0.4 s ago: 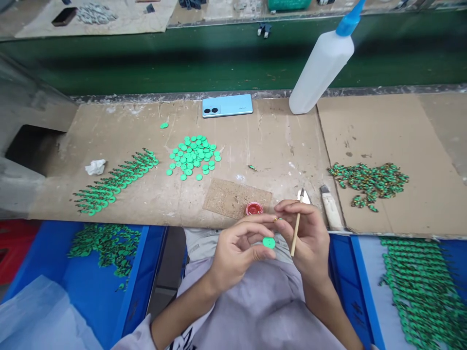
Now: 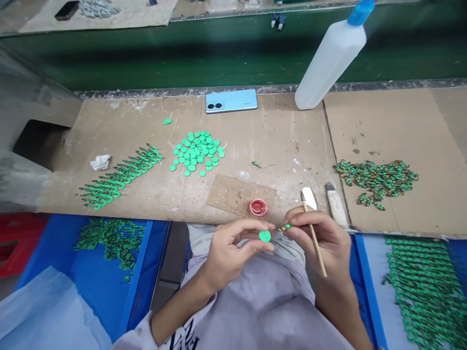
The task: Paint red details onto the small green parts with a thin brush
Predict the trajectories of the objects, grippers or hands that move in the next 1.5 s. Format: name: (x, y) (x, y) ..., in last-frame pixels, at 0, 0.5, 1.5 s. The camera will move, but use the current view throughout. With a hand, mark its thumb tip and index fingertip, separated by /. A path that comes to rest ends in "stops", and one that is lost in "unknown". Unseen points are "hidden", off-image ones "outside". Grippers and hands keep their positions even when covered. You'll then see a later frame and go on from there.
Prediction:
round green plastic base: (265, 235) (265, 246) (266, 275)
small green and brown figure: (285, 227) (274, 246) (271, 266)
thin wooden paintbrush: (314, 238) (306, 256) (300, 262)
left hand: (277, 248)/(271, 233) (274, 256)/(274, 241) (280, 294)/(264, 275)
right hand: (283, 229)/(290, 228) (279, 249)/(277, 256) (279, 263)/(272, 275)

